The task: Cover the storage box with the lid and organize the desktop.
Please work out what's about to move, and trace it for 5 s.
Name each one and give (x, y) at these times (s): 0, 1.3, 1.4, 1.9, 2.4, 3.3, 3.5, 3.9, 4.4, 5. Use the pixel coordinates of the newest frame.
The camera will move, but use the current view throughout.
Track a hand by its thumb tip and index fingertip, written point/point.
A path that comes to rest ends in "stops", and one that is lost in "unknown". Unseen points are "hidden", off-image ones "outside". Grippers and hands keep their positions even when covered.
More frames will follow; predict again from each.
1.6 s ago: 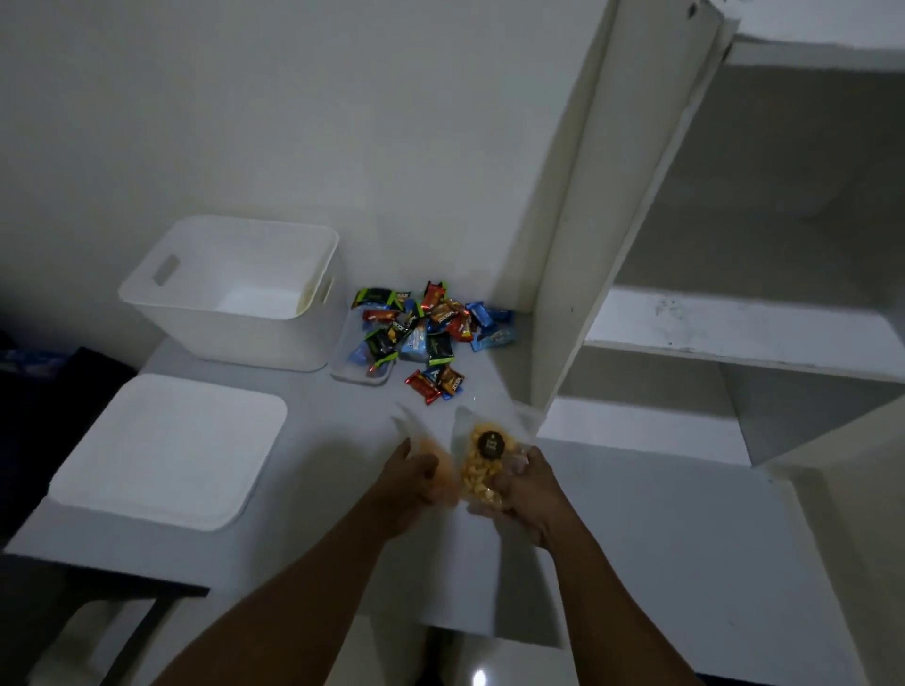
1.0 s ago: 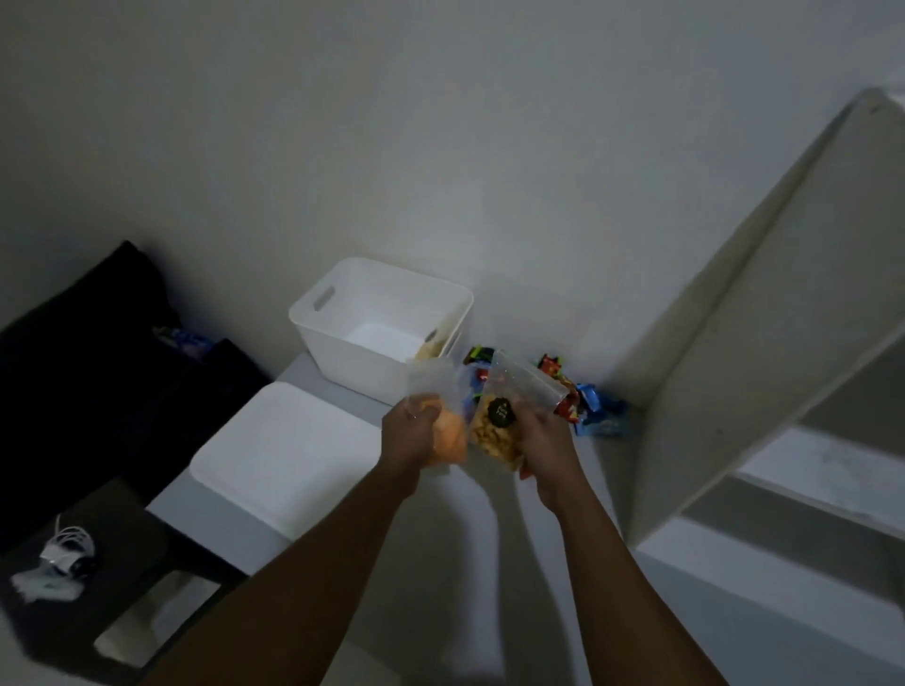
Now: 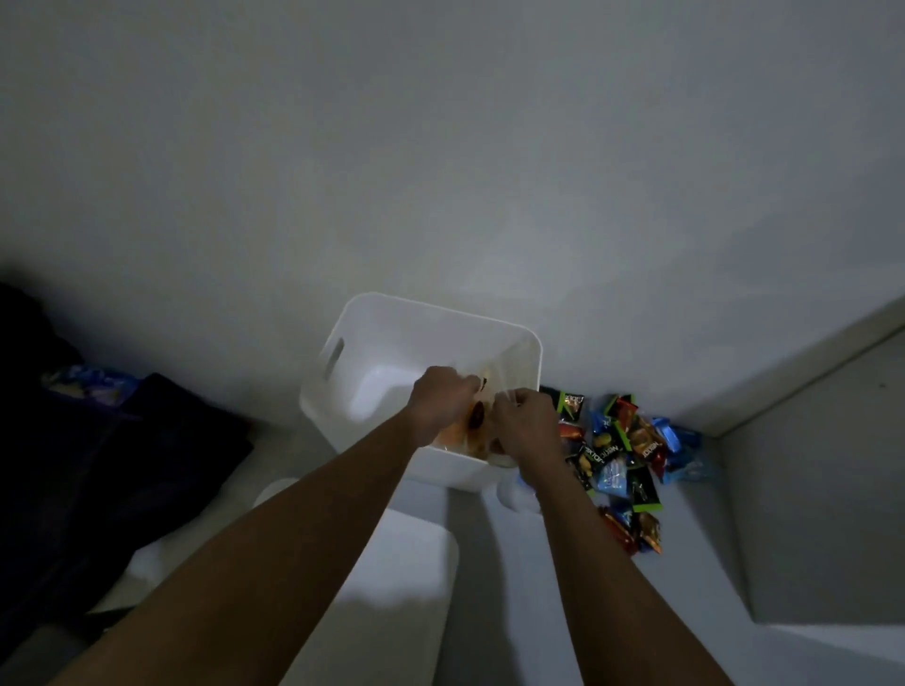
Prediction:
clear pouch of orange snacks: (455, 429) hidden hidden (486, 436) stops
clear container of light blue packets: (611, 474) (611, 474) (611, 474) (611, 474) (625, 466) (669, 477) (616, 552) (566, 631) (567, 630) (733, 484)
clear container of red and blue packets: (526, 484) (526, 484) (526, 484) (526, 484) (548, 460) (550, 545) (562, 606) (516, 614) (550, 635) (702, 488)
left hand: (473, 384)/(469, 397) (556, 354)/(541, 360) (601, 367)/(583, 365) (568, 483)/(540, 454) (565, 497)/(530, 491) (543, 574)/(525, 579) (548, 619)/(528, 632) (511, 612)/(512, 619) (560, 651)/(544, 593) (676, 490)/(674, 410)
right hand: (501, 402)/(489, 417) (573, 430)/(576, 437) (590, 457)/(596, 467) (657, 477)/(646, 490) (662, 462)/(664, 467) (703, 503)/(710, 511) (672, 573)/(676, 580) (627, 676)/outside (602, 642)/(618, 629) (732, 482)/(730, 460)

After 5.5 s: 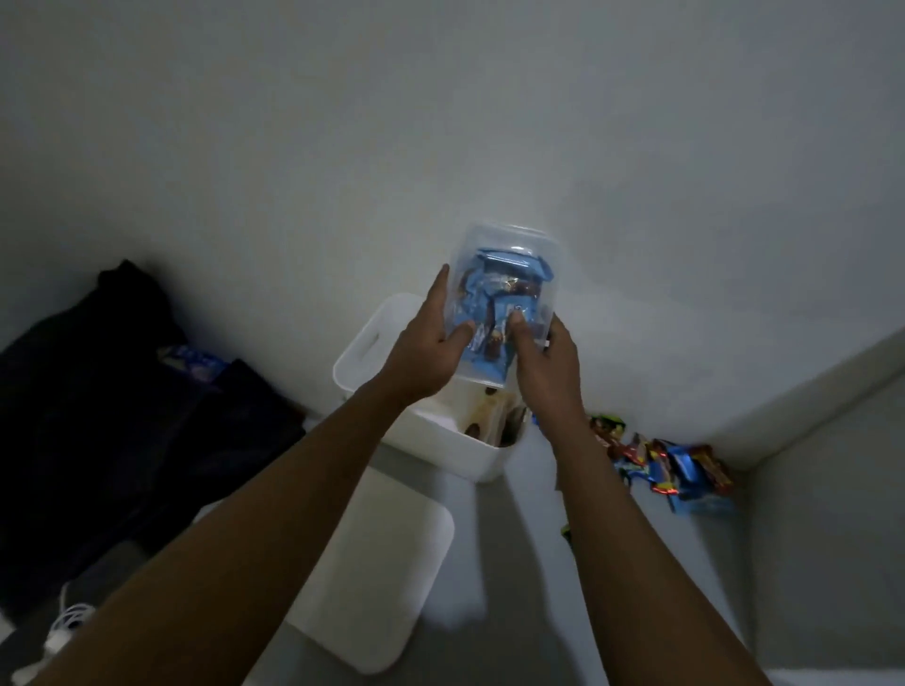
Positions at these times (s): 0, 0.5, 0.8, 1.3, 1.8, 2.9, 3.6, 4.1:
clear container of light blue packets: (499, 303) (427, 350) (418, 365) (415, 379) (398, 383) stops
clear container of red and blue packets: (493, 322) (428, 367) (421, 382) (422, 396) (409, 398) (421, 396) stops
handful of red, blue and black snack packets: (618, 536) (618, 536) (618, 536) (618, 536) (618, 536) (618, 536) (618, 536) (626, 501)
left hand: (477, 319)/(458, 267) (413, 346)/(400, 299) (411, 365)/(404, 323) (391, 337)/(390, 300) (384, 347)/(378, 302) (614, 433)/(612, 381) (600, 523)/(624, 456) (614, 506)/(610, 464)
right hand: (516, 312)/(511, 306) (437, 346)/(442, 373) (425, 367)/(427, 389) (424, 378)/(425, 398) (405, 396)/(402, 399) (644, 437)/(646, 446) (592, 545)/(625, 479) (610, 513)/(623, 474)

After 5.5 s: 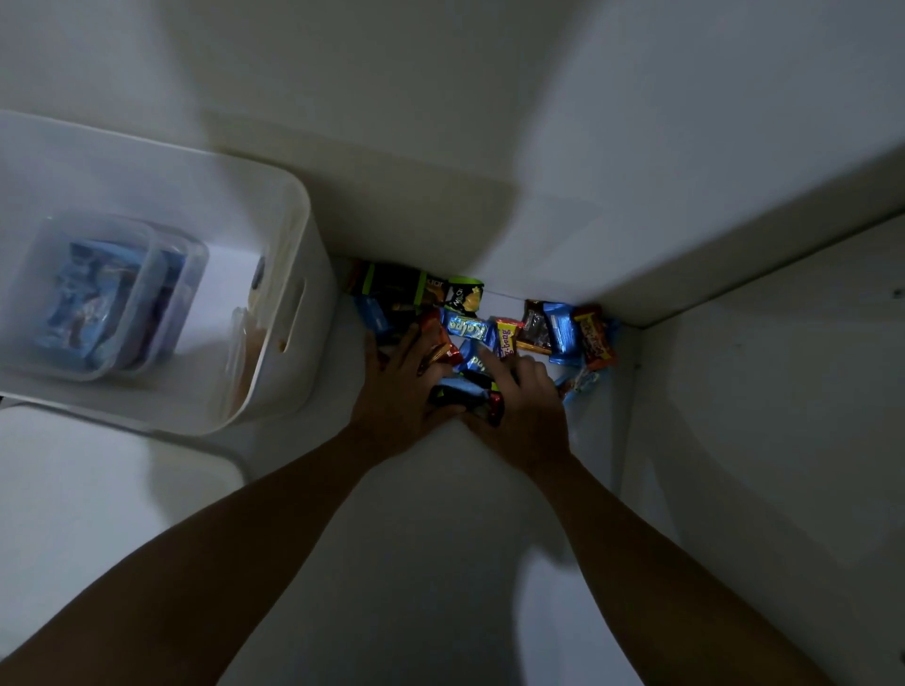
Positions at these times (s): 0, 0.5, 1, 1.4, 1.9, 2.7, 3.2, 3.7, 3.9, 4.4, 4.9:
handful of black, green and blue snack packets: (436, 371) (432, 368) (435, 365) (440, 368) (437, 359) (446, 299) (173, 150) (198, 299) (226, 332) (232, 342) (206, 367)
handful of red, blue and black snack packets: (491, 382) (495, 376) (492, 376) (497, 380) (503, 373) (561, 289) (410, 99) (204, 180) (231, 212) (236, 234) (230, 263)
left hand: (461, 402)/(445, 371) (459, 399)/(437, 374) (461, 396)/(441, 364) (462, 396)/(440, 363) (461, 381)/(427, 357) (474, 333)/(432, 323) (141, 185)/(102, 212) (164, 329)/(124, 305) (182, 350)/(156, 318) (176, 350)/(161, 335) (160, 326)/(139, 336)
right hand: (460, 403)/(486, 349) (460, 405)/(490, 359) (458, 397)/(510, 333) (464, 399)/(490, 357) (481, 371)/(498, 343) (529, 288)/(563, 272) (295, 89)/(361, 64) (38, 152)/(97, 184) (116, 207)/(142, 221) (118, 208)/(148, 244) (146, 132)/(181, 186)

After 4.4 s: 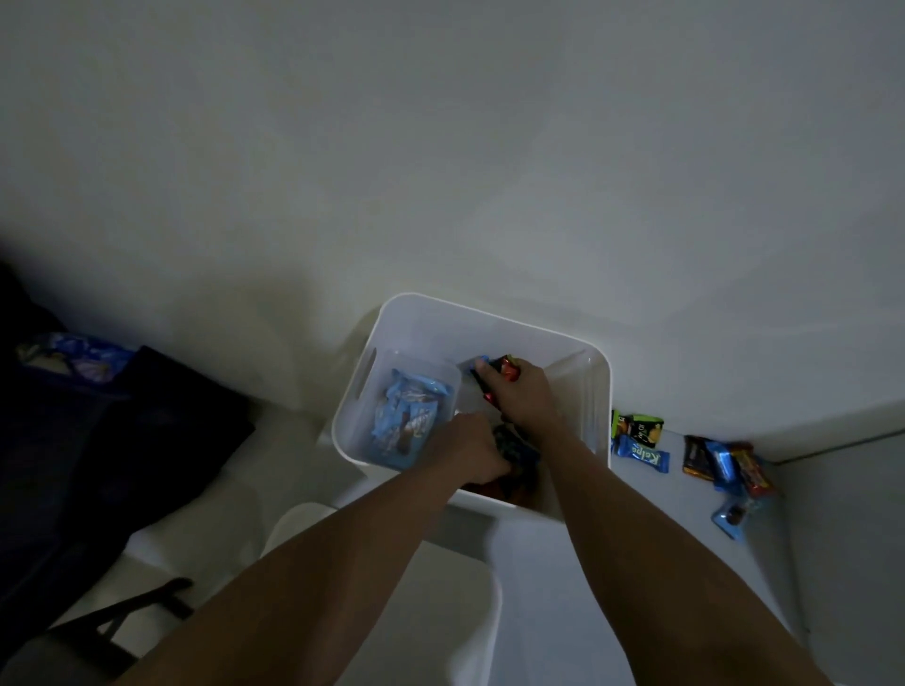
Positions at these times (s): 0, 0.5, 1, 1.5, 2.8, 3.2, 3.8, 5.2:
handful of black, green and blue snack packets: (503, 458) (501, 477) (480, 460) stops
handful of red, blue and black snack packets: (499, 376) (486, 396) stops
bunch of black Nextar and blue Kalpa packets: (638, 438) (638, 438) (638, 438) (638, 438) (654, 455) (643, 462) (643, 467) (686, 454)
bunch of blue and brown snack packets: (725, 470) (725, 470) (725, 470) (725, 470) (703, 469) (695, 463) (681, 468) (695, 484)
left hand: (517, 463)/(494, 451) (532, 445)/(528, 452) (689, 411)/(674, 367) (685, 570)/(652, 449) (678, 505)/(658, 474) (647, 493)/(635, 467) (647, 489)/(634, 470) (681, 477)/(686, 451)
right hand: (478, 361)/(488, 385) (551, 326)/(517, 349) (703, 399)/(692, 404) (738, 509)/(775, 473) (694, 480)/(699, 472) (680, 476)/(685, 444) (681, 488)/(678, 462) (688, 493)/(690, 471)

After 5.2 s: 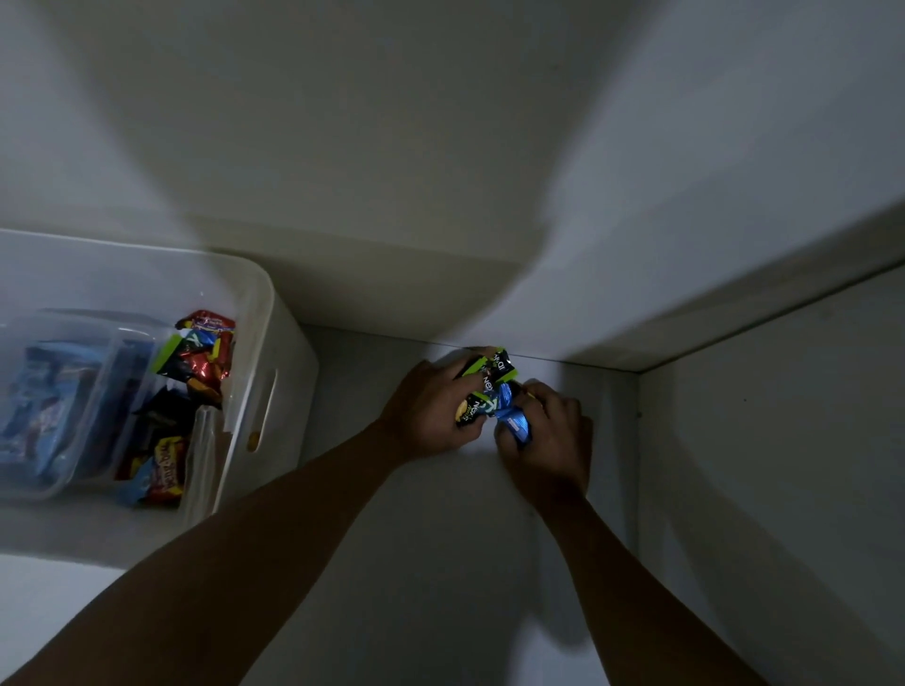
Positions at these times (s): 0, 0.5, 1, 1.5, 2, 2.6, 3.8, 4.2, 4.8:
bunch of black Nextar and blue Kalpa packets: (481, 386) (488, 381) (469, 399) (442, 397) (435, 393) outside (39, 465) outside outside
bunch of blue and brown snack packets: (519, 416) (523, 415) (516, 409) (517, 418) (537, 402) (273, 290) (151, 339) (147, 380) (147, 380)
white plastic storage box: (127, 389) (127, 389) (127, 389) (127, 389) (127, 389) (127, 389) (127, 389) (127, 389) outside
left hand: (482, 416)/(496, 378) (491, 417)/(498, 361) (497, 445)/(479, 389) (451, 423)/(448, 390) (463, 420)/(448, 389) (95, 347)/(28, 334) (97, 518)/(146, 478) (68, 501)/(102, 464) outside
right hand: (507, 430)/(513, 400) (505, 428)/(518, 387) (508, 432)/(514, 390) (504, 428)/(515, 400) (527, 412)/(526, 385) (228, 293)/(208, 256) (108, 304)/(116, 336) (94, 296)/(111, 320) (58, 588)/(162, 499)

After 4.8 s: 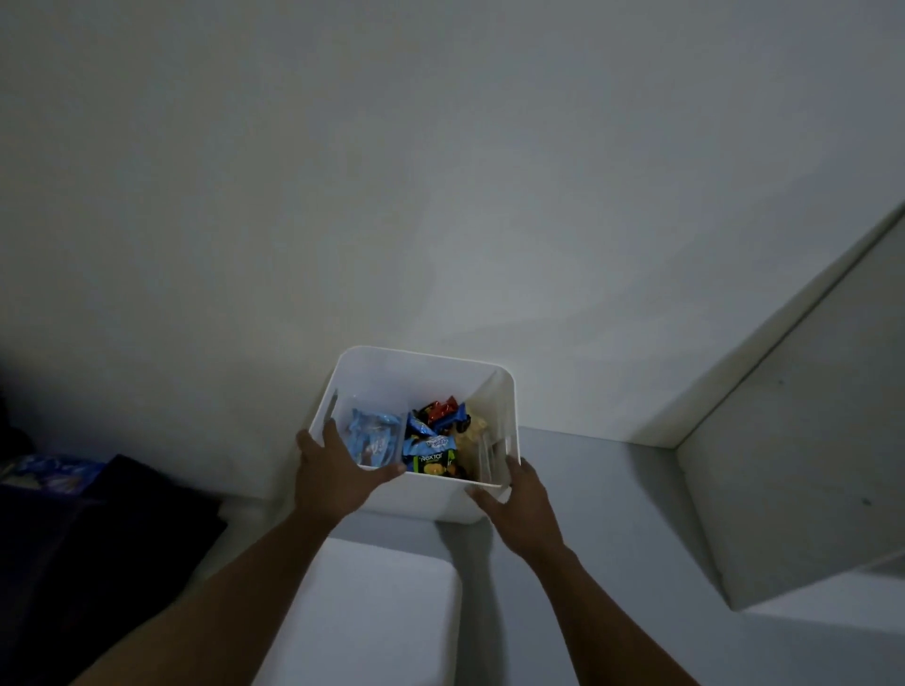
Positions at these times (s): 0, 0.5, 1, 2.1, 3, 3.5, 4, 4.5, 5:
white plastic storage box: (419, 431) (434, 432) (434, 452) stops
white plastic box lid: (365, 615) (365, 615) (350, 643) (427, 445) (441, 410) (438, 419) stops
left hand: (407, 464)/(331, 423) (412, 460)/(333, 404) (320, 620)/(248, 582) (339, 435)/(300, 419) (359, 406)/(343, 385) (356, 414)/(341, 403) (354, 414)/(337, 401) (357, 416)/(338, 386) (357, 419)/(339, 394)
right hand: (474, 481)/(495, 456) (488, 484)/(514, 451) (430, 624)/(465, 602) (503, 470)/(548, 438) (515, 416)/(541, 400) (526, 421)/(529, 425) (533, 423)/(537, 404) stops

